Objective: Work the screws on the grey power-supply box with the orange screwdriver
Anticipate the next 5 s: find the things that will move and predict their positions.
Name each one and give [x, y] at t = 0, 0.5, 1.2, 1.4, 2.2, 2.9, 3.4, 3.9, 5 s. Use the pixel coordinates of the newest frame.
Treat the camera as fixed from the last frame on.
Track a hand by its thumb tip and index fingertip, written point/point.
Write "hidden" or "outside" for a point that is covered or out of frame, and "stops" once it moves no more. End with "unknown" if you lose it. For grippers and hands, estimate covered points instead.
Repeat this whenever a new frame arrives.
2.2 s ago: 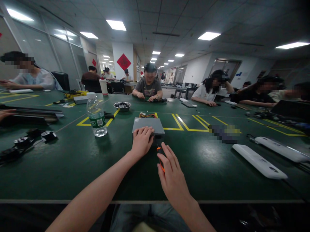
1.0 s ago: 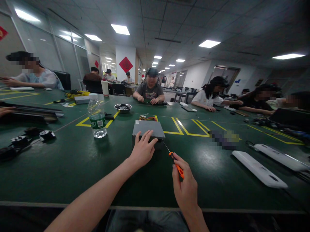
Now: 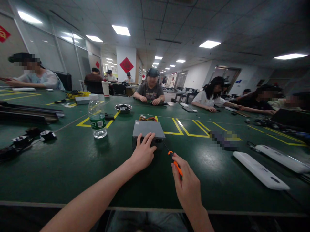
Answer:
left hand: [153, 152]/[156, 149] [151, 152]/[153, 151] [156, 152]/[159, 149] [156, 152]/[159, 149] [156, 153]/[162, 147] stops
right hand: [174, 167]/[171, 158] [170, 172]/[166, 166] [171, 175]/[167, 165] [173, 172]/[169, 162] [174, 169]/[172, 161] [174, 171]/[172, 164] [173, 173]/[171, 166] [175, 172]/[175, 163] [172, 169]/[170, 161]

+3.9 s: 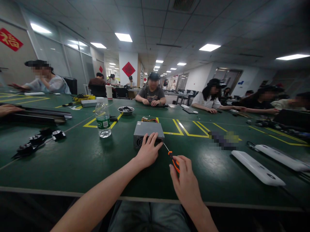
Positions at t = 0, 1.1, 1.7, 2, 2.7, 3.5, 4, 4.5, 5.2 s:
orange and black screwdriver: [172, 157] [169, 156] [172, 153] [169, 154] [175, 153] [174, 159] [166, 157] [164, 156] [158, 158]
left hand: [157, 150]/[163, 142] [157, 153]/[162, 143] [158, 154]/[163, 142] [157, 154]/[163, 142] [157, 155]/[163, 142] [157, 155]/[163, 143] [150, 141]/[155, 133] stops
right hand: [173, 165]/[173, 158] [170, 162]/[168, 155] [172, 158]/[171, 154] [170, 161]/[167, 154] [178, 157]/[179, 154] [177, 166]/[178, 161] [169, 166]/[167, 159] [167, 165]/[165, 158] [162, 171]/[154, 165]

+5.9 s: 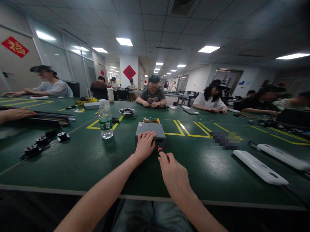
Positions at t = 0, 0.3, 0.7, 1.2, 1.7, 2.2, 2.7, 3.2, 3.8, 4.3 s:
right hand: [161, 160]/[160, 155] [161, 166]/[156, 156] [158, 166]/[155, 156] [164, 166]/[157, 156] [162, 166]/[156, 157] [160, 163]/[155, 155] [159, 161]/[158, 155] [161, 163]/[162, 157] [159, 151]/[157, 160] [158, 150]/[153, 158]

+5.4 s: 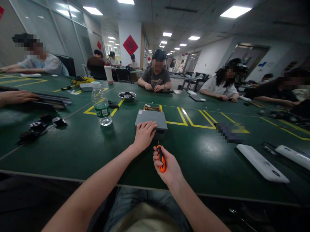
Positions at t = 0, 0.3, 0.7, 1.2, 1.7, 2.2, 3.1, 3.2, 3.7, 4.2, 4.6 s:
orange and black screwdriver: [160, 152] [161, 152] [165, 153] [169, 154] [168, 153] [170, 152] [171, 151] [171, 152] [171, 151] [170, 151] [169, 152]
left hand: [155, 130]/[158, 127] [155, 131]/[158, 127] [155, 131]/[158, 126] [156, 138]/[163, 133] [156, 139]/[163, 133] [154, 140]/[162, 133] [157, 141]/[163, 132] stops
right hand: [160, 147]/[157, 147] [160, 148]/[157, 147] [166, 149]/[163, 150] [169, 150]/[166, 151] [169, 149]/[166, 150] [168, 153]/[170, 151] [173, 157]/[176, 149] [176, 157]/[178, 150] [172, 152]/[170, 150] [171, 152]/[169, 149] [169, 151]/[167, 149]

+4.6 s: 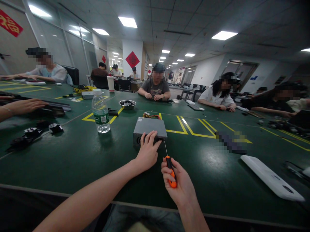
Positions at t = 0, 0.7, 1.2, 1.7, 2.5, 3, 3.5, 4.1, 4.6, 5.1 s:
orange and black screwdriver: [169, 162] [171, 162] [170, 161] [170, 162] [172, 160] [170, 164] [160, 162] stops
left hand: [154, 151]/[162, 142] [155, 150]/[162, 141] [156, 152]/[164, 142] [157, 153]/[165, 143] [158, 152]/[165, 142] [154, 148]/[161, 143] [150, 140]/[157, 134] [151, 140]/[158, 134] [151, 140]/[157, 134] [154, 138]/[157, 135]
right hand: [169, 161]/[167, 159] [172, 161]/[171, 159] [170, 162]/[170, 160] [172, 162]/[168, 159] [172, 158]/[170, 156] [170, 163]/[168, 162] [161, 158]/[157, 158] [161, 157]/[159, 158] [159, 159]/[154, 156] [160, 160]/[157, 157]

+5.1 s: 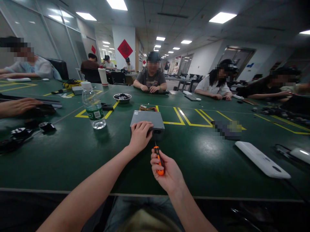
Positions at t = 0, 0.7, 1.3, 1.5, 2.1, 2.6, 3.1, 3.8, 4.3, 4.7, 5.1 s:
orange and black screwdriver: [157, 152] [158, 152] [158, 152] [157, 152] [158, 151] [172, 156] [169, 158] [166, 156] stops
left hand: [151, 131]/[153, 128] [151, 131]/[153, 128] [151, 131]/[154, 128] [151, 131]/[153, 128] [151, 131]/[154, 128] [151, 132]/[153, 126] [154, 141]/[160, 133] [154, 145]/[160, 134] stops
right hand: [158, 152]/[155, 150] [159, 151]/[158, 150] [159, 152]/[158, 150] [159, 151]/[153, 149] [158, 150]/[156, 148] [171, 155]/[169, 155] [170, 155]/[167, 156] [166, 156]/[160, 152] [166, 154]/[161, 150] [164, 153]/[163, 152] [167, 162]/[169, 153]

